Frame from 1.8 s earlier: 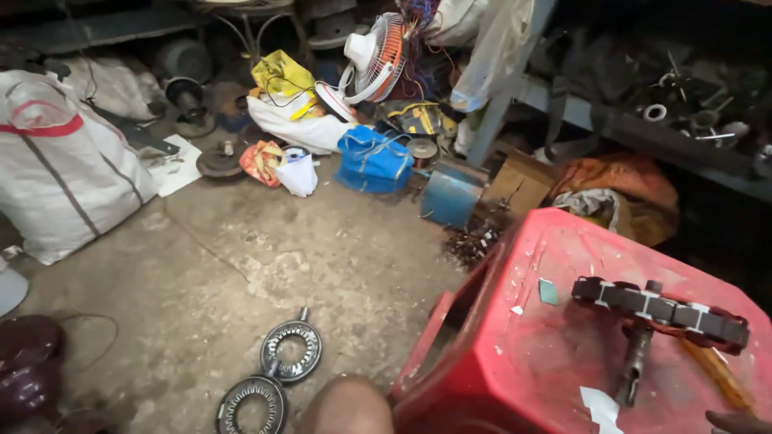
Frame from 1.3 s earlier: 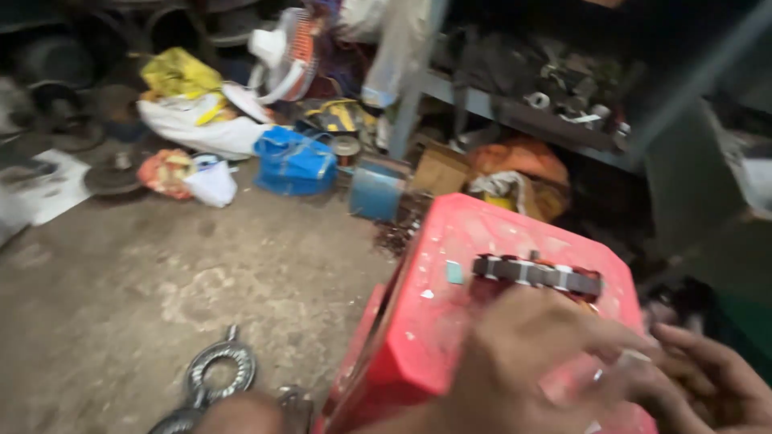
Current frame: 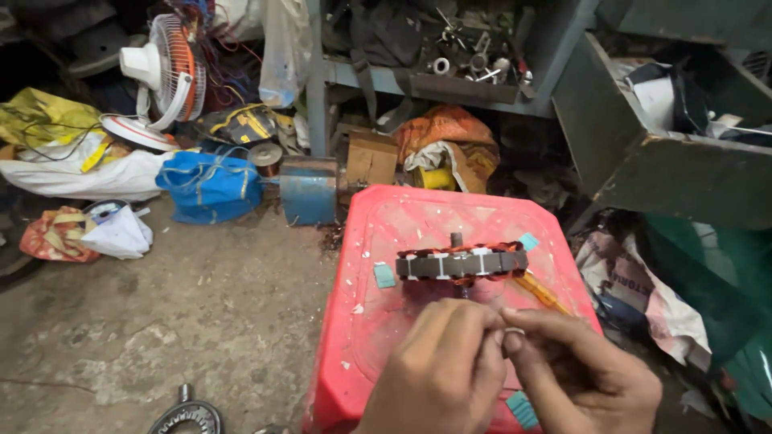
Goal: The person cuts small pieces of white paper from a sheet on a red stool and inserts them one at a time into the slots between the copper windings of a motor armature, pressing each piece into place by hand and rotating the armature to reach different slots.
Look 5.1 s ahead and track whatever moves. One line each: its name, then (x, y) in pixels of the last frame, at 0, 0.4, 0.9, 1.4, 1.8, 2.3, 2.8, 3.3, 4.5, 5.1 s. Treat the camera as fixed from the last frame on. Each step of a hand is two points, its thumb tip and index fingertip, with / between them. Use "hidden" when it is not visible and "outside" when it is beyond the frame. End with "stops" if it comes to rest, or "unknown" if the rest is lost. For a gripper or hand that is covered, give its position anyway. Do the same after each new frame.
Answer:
motor armature with copper windings: (461, 264) (461, 264) (461, 264) (486, 257) (469, 262) (475, 263) (479, 263) (484, 263) (486, 268) (480, 261)
small white paper piece: (514, 332) (509, 316) (510, 319) hidden hidden hidden hidden hidden (539, 280) (520, 285)
left hand: (499, 339)/(498, 322) (490, 321)/(497, 311) (489, 341)/(497, 322) (500, 281)/(500, 233) (494, 295)/(485, 241) (479, 280)/(484, 242) (477, 282)/(489, 240) (480, 275)/(493, 244) (515, 290)/(493, 245) (504, 283)/(486, 237)
right hand: (520, 347)/(520, 321) (514, 337)/(513, 317) (513, 335)/(520, 319) (623, 260)/(614, 257) (528, 295)/(533, 274) (507, 302)/(516, 275) (505, 293)/(511, 278) (507, 287)/(515, 271) (548, 287)/(561, 272) (538, 300)/(538, 287)

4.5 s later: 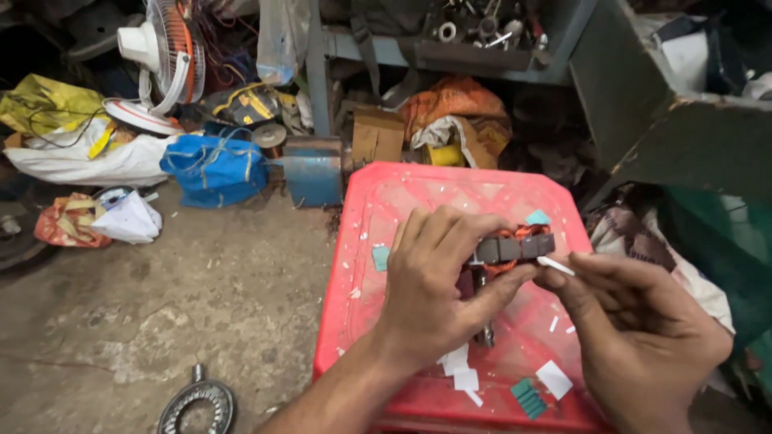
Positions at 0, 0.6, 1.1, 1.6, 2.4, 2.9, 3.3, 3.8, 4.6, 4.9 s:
motor armature with copper windings: (495, 251) (492, 246) (495, 244) (497, 245) (492, 247) (494, 255) (493, 260) (492, 259) (488, 237) (492, 246)
small white paper piece: (556, 265) (533, 269) (536, 272) (527, 265) (518, 264) (515, 269) (514, 271) (511, 268) (503, 244) (508, 256)
left hand: (527, 275)/(503, 225) (515, 268)/(496, 216) (515, 261)/(494, 211) (504, 272)/(505, 209) (495, 272)/(497, 233) (506, 279)/(499, 220) (510, 273)/(495, 217) (499, 269)/(503, 208) (479, 272)/(488, 225) (487, 296)/(484, 223)
right hand: (566, 273)/(581, 256) (553, 287)/(553, 273) (555, 300)/(554, 271) (532, 296)/(533, 261) (532, 302)/(524, 263) (531, 279)/(559, 230) (523, 270)/(548, 229) (513, 271)/(542, 229) (523, 287)/(554, 230) (487, 433)/(500, 377)

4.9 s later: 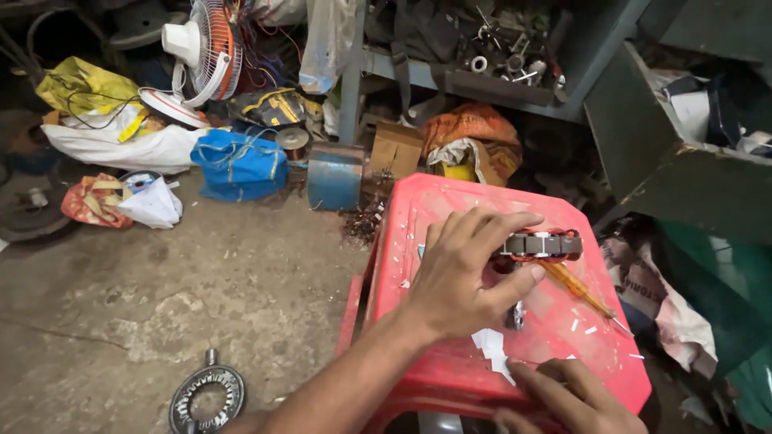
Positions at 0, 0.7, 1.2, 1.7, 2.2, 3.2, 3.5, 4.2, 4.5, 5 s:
motor armature with copper windings: (526, 245) (510, 232) (510, 232) (510, 232) (510, 232) (518, 242) (518, 239) (517, 241) (528, 237) (524, 239)
small white paper piece: (543, 252) (537, 235) (537, 235) (537, 235) (537, 235) (503, 247) (502, 244) (502, 246) (504, 244) (507, 240)
small white paper piece: (508, 376) (548, 272) (542, 300) (543, 300) (545, 298) hidden hidden hidden hidden hidden
left hand: (535, 277)/(536, 219) (524, 277)/(531, 269) (529, 292)/(525, 280) (542, 297)/(541, 283) (544, 293)/(546, 284) (530, 251)/(536, 214) (525, 247)/(541, 210) (526, 248)/(534, 215) (533, 248)/(544, 211) (522, 250)/(534, 214)
right hand: (504, 410)/(520, 360) (561, 291)/(562, 265) (558, 314)/(565, 297) (561, 308)/(565, 291) (559, 320)/(565, 297) (551, 266)/(561, 249) (541, 262)/(549, 246) (540, 261)/(554, 246) (545, 257)/(556, 244) (537, 255)/(548, 239)

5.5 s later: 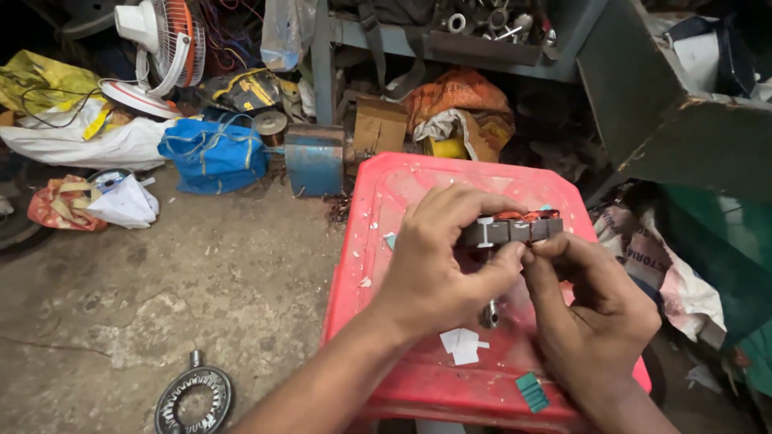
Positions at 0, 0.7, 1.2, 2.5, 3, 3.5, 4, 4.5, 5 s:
motor armature with copper windings: (498, 233) (507, 232) (490, 227) (504, 234) (493, 236) (496, 233) (495, 241) (491, 241) (482, 241)
small white paper piece: (485, 241) (481, 250) (469, 236) (486, 244) (476, 244) (480, 242) (475, 249) (468, 250) (456, 252)
small white paper piece: hidden hidden (543, 248) (528, 249) (520, 248) (520, 247) (520, 246) (511, 243) (500, 248)
left hand: (513, 258)/(508, 215) (506, 256)/(530, 219) (536, 247)/(512, 212) (514, 265)/(512, 210) (502, 259)/(503, 218) (496, 256)/(505, 216) (516, 257)/(500, 219) (499, 263)/(497, 212) (484, 272)/(481, 224)
right hand: (531, 256)/(544, 240) (529, 261)/(541, 243) (547, 261)/(566, 244) (543, 263)/(550, 243) (531, 271)/(544, 245) (536, 259)/(544, 239) (536, 254)/(553, 213) (517, 250)/(545, 220) (517, 286)/(551, 240)

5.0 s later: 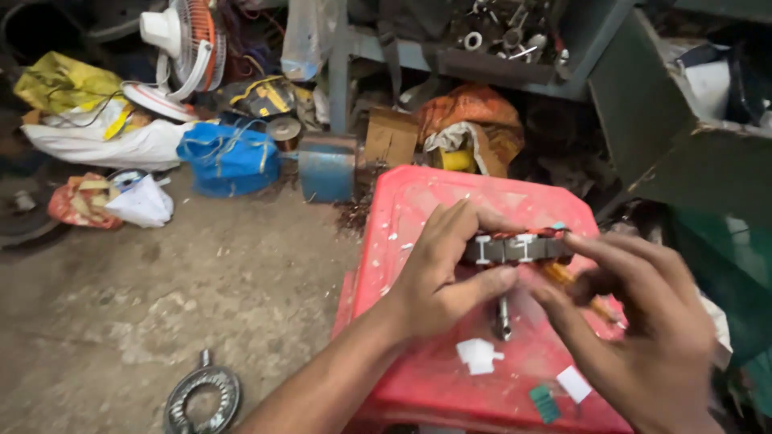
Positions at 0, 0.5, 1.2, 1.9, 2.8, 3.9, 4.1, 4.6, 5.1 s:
motor armature with copper windings: (507, 250) (513, 250) (508, 236) (508, 236) (508, 236) (517, 241) (522, 243) (522, 233) (520, 233)
small white paper piece: (482, 259) (484, 262) (487, 243) (487, 243) (487, 243) (494, 252) hidden hidden hidden
small white paper piece: (526, 257) (524, 258) (531, 238) (531, 238) (531, 238) hidden hidden hidden hidden
small white paper piece: (481, 365) (505, 377) (542, 311) (588, 323) (594, 325) hidden hidden hidden hidden
left hand: (510, 279)/(508, 233) (525, 285)/(513, 209) (517, 314)/(527, 301) (582, 342)/(581, 321) (563, 350)/(575, 340) (538, 260)/(535, 220) (526, 259)/(535, 221) (520, 251)/(531, 214) (518, 254)/(528, 215)
right hand: (541, 293)/(576, 251) (505, 418)/(513, 379) (566, 330)/(567, 308) (607, 335)/(610, 317) (586, 356)/(591, 336) (571, 264)/(564, 249) (541, 274)/(553, 256) (540, 264)/(550, 248) (537, 266)/(546, 263)

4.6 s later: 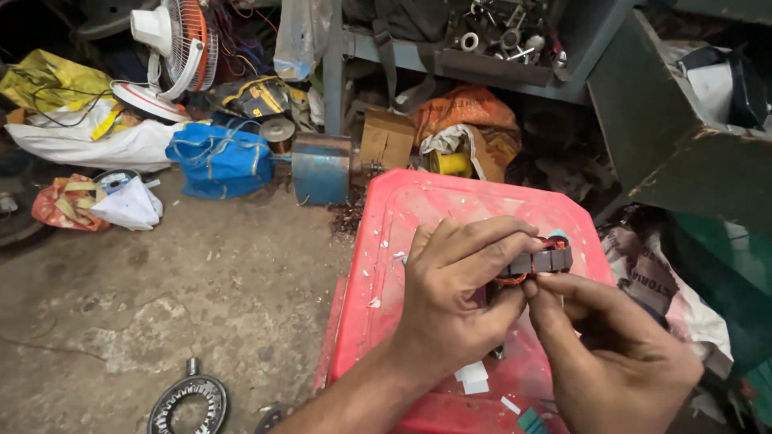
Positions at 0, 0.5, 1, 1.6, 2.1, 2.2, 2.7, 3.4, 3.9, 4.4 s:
small white paper piece: hidden hidden hidden hidden (601, 292) (592, 286) (556, 287) (554, 295) (539, 284) (537, 285)
left hand: (519, 283)/(531, 245) (517, 286)/(527, 247) (512, 293)/(526, 246) (525, 297)/(541, 249) (558, 302)/(529, 249) (556, 300)/(531, 252) (543, 298)/(523, 254) (540, 300)/(526, 252) (516, 306)/(524, 252) (516, 295)/(516, 263)
right hand: (540, 294)/(550, 276) (537, 296)/(547, 294) (537, 294)/(550, 276) (565, 287)/(563, 278) (613, 293)/(628, 286) (606, 289)/(610, 277) (582, 302)/(582, 286) (569, 310)/(569, 299) (549, 308)/(559, 285) (547, 319)/(553, 287)

